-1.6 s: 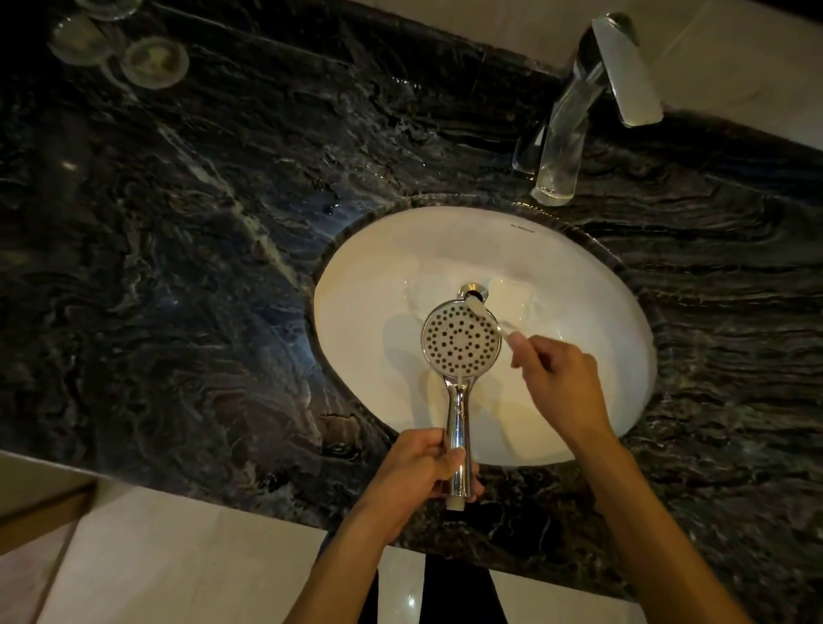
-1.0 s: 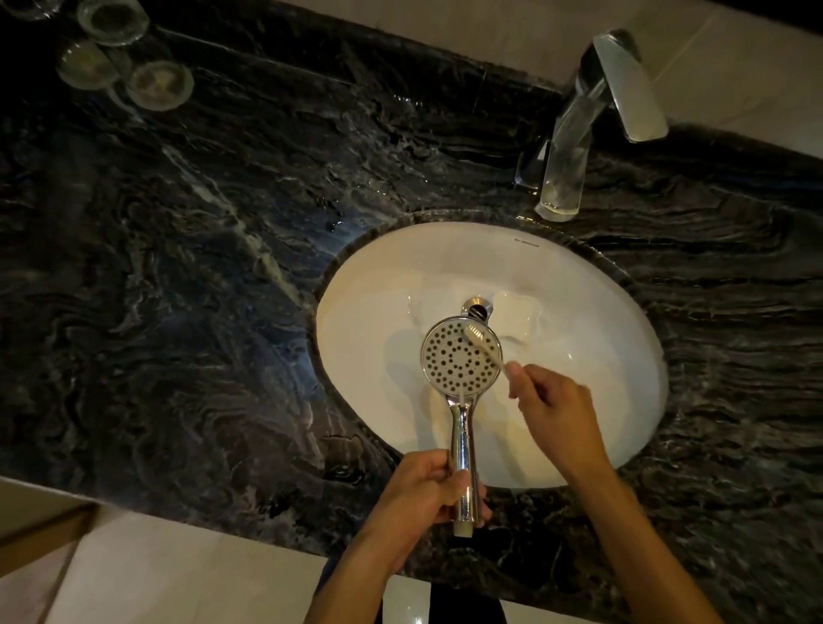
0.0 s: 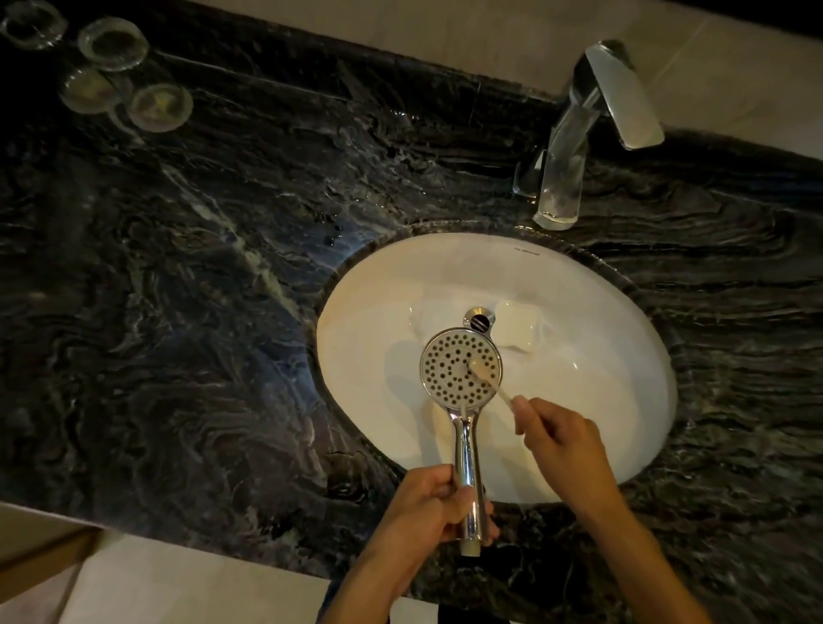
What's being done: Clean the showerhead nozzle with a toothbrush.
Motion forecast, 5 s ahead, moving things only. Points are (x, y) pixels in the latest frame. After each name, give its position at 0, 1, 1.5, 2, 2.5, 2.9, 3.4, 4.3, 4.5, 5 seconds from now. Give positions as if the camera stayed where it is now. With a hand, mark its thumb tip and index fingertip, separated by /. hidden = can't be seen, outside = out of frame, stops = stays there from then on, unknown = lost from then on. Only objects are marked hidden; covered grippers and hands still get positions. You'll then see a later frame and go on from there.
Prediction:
white toothbrush: (504, 398) (492, 414) (504, 424) (510, 426) (495, 421) (490, 400) (488, 429) (480, 377) (508, 340) (483, 358)
right hand: (520, 401)/(524, 439) (510, 416)/(517, 452) (518, 429)/(529, 466) (526, 429)/(537, 468) (511, 425)/(517, 456) (508, 400)/(523, 432) (501, 424)/(525, 448) (492, 369)/(515, 401) (522, 337)/(542, 374) (496, 354)/(524, 390)

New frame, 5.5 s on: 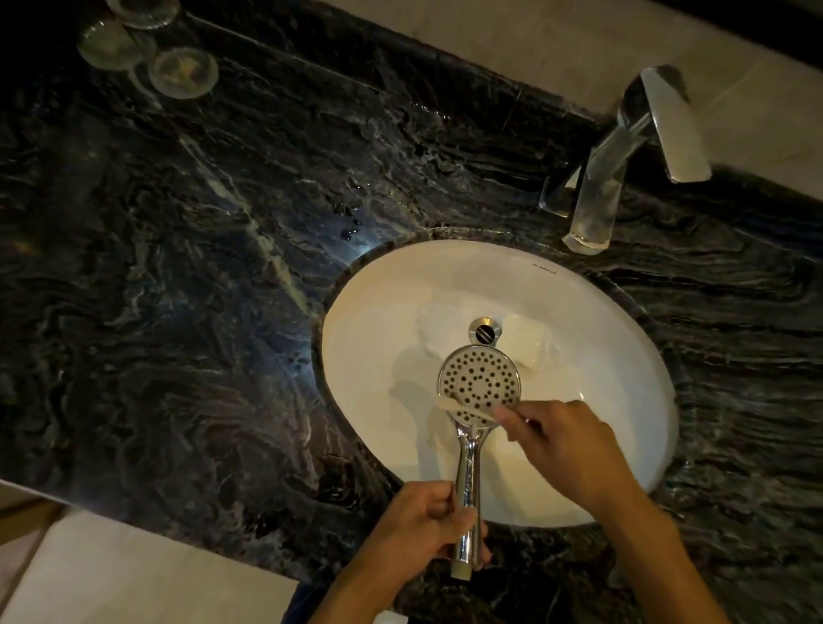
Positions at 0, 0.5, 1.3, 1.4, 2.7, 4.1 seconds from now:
white toothbrush: (482, 417) (500, 397) (517, 379) (501, 399) (503, 434) (484, 394)
right hand: (498, 410)/(510, 435) (518, 393)/(528, 426) (535, 379)/(539, 413) (521, 400)/(528, 436) (522, 433)/(530, 467) (494, 393)/(516, 429)

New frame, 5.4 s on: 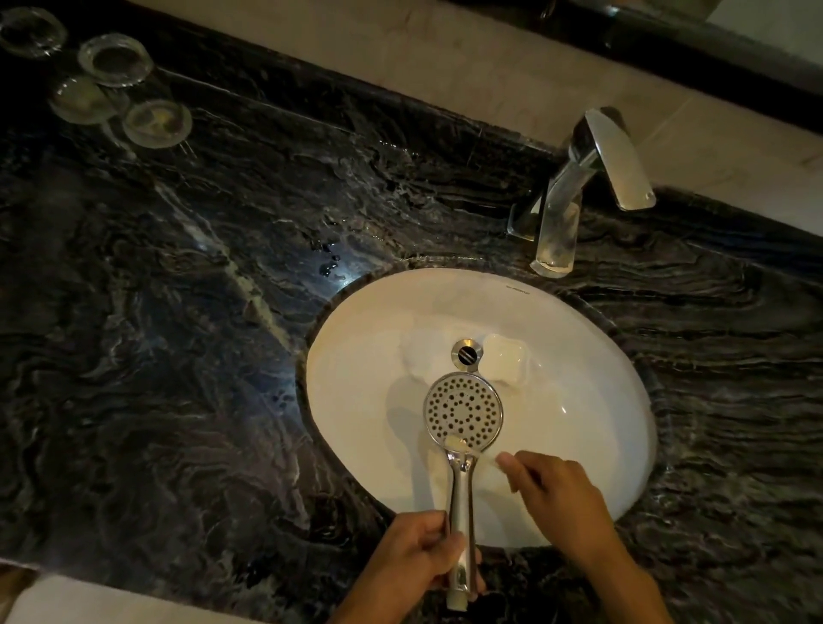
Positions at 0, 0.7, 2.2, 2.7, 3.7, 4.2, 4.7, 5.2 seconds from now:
chrome handheld showerhead: (463, 431) (464, 433) (470, 436) (469, 436) (462, 435) (472, 431) (546, 431) (618, 457)
white toothbrush: (489, 461) (513, 438) (522, 420) (487, 414) (471, 460) (498, 452) (624, 449) (706, 476)
left hand: (466, 535)/(479, 539) (473, 531)/(477, 544) (474, 540)/(475, 547) (467, 536)/(482, 541) (466, 532)/(471, 546) (476, 534)/(496, 553) (548, 538)/(564, 559) (616, 570)/(628, 592)
right hand: (505, 457)/(519, 495) (534, 434)/(538, 474) (547, 422)/(552, 463) (510, 411)/(528, 448) (494, 467)/(511, 496) (549, 472)/(534, 505) (708, 517)/(694, 497) (798, 548)/(794, 509)

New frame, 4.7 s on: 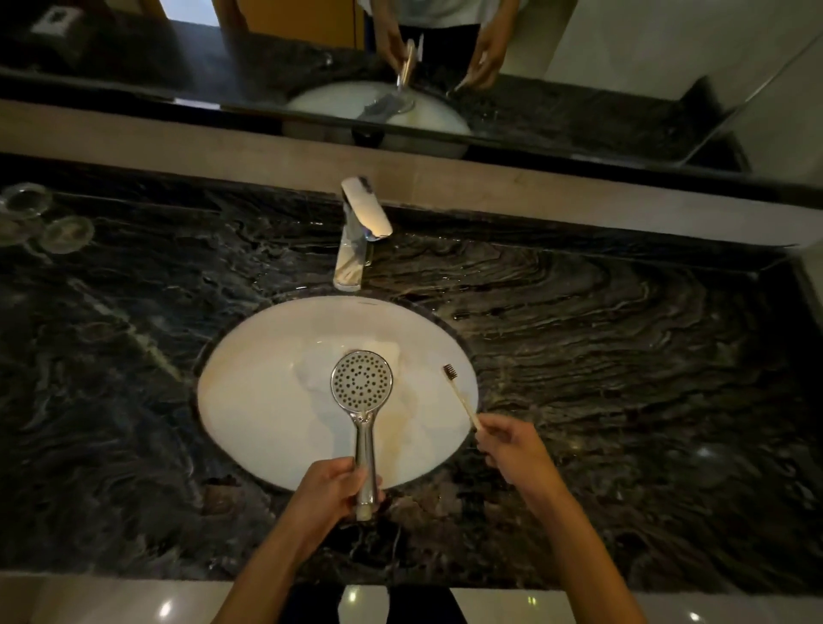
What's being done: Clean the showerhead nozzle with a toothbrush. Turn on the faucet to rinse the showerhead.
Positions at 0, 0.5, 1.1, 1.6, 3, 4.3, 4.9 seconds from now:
chrome handheld showerhead: (363, 399) (411, 405) (370, 396) (325, 386) (340, 329) (343, 322) (345, 323)
white toothbrush: (468, 408) (544, 417) (545, 417) (565, 443) stops
left hand: (368, 472)/(380, 484) (413, 482)/(424, 496) (372, 479)/(386, 488) (318, 464)/(329, 471) (339, 391)/(349, 392) (346, 378)/(355, 379) (353, 371)/(362, 373)
right hand: (481, 435)/(468, 423) (562, 446)/(564, 420) (555, 443)/(559, 442) (489, 349)/(485, 367) (371, 204)/(356, 222) (341, 354)/(337, 348) (337, 349)/(337, 342)

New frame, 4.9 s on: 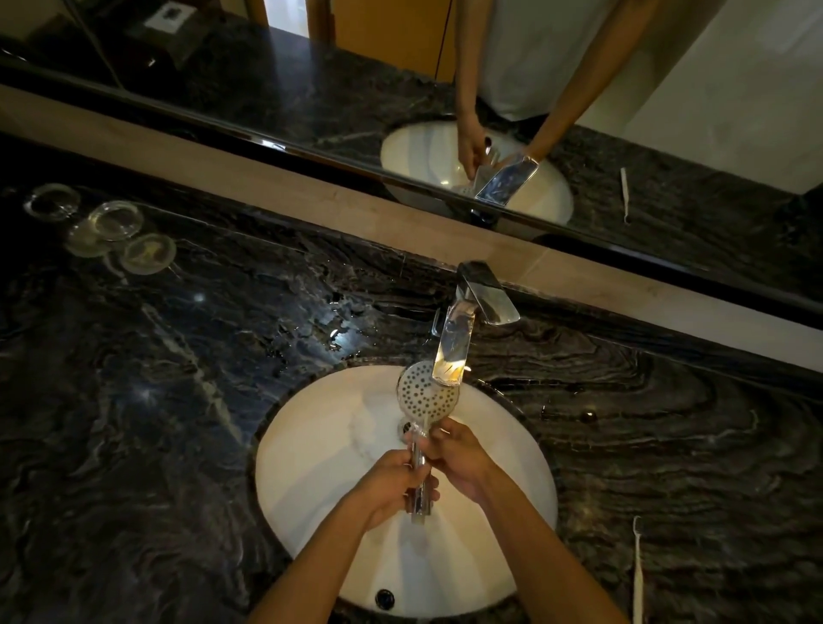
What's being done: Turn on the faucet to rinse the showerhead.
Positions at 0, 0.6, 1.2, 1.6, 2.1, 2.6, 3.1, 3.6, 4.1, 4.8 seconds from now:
chrome handheld showerhead: (426, 408) (421, 418) (427, 425) (431, 422) (426, 411) stops
left hand: (428, 469)/(437, 471) (429, 480)/(437, 490) (436, 487)/(444, 501) (440, 487)/(445, 492) (430, 477)/(436, 479) (428, 476)/(434, 471) (434, 466)/(439, 465) (432, 462)/(436, 464) (428, 477)/(431, 465) (423, 478)/(427, 466)
right hand: (416, 441)/(413, 427) (419, 456)/(411, 443) (424, 469)/(417, 448) (432, 463)/(420, 442) (422, 449)/(413, 429) (419, 442)/(414, 426) (422, 435)/(414, 419) (422, 436)/(411, 419) (416, 433)/(410, 418) (419, 443)/(413, 425)

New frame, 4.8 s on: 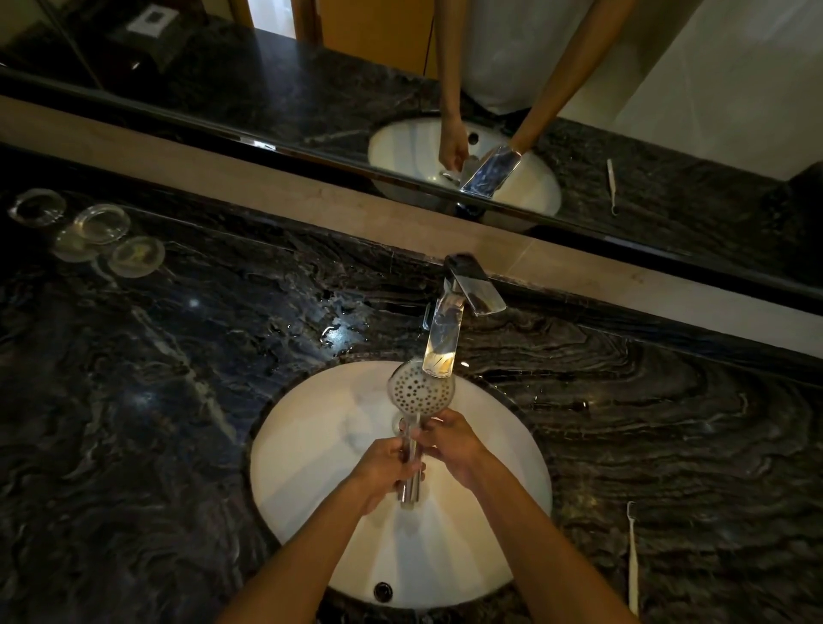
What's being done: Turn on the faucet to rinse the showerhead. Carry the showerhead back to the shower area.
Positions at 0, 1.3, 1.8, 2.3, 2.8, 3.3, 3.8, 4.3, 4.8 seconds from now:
chrome handheld showerhead: (418, 400) (419, 424) (417, 415) (403, 441) (437, 432) (559, 369) outside outside hidden
chrome faucet lever: (476, 286) (476, 286) (474, 292) (478, 308) stops
left hand: (417, 470)/(422, 459) (413, 501)/(420, 498) (415, 493)/(421, 494) (392, 536)/(407, 528) (416, 532)/(423, 522) (511, 493)/(532, 491) (775, 500)/(802, 481) outside unknown
right hand: (412, 436)/(406, 418) (504, 330)/(486, 335) (500, 322)/(478, 361) (390, 480)/(382, 485) (419, 474)/(414, 463) (520, 447)/(534, 392) outside outside unknown

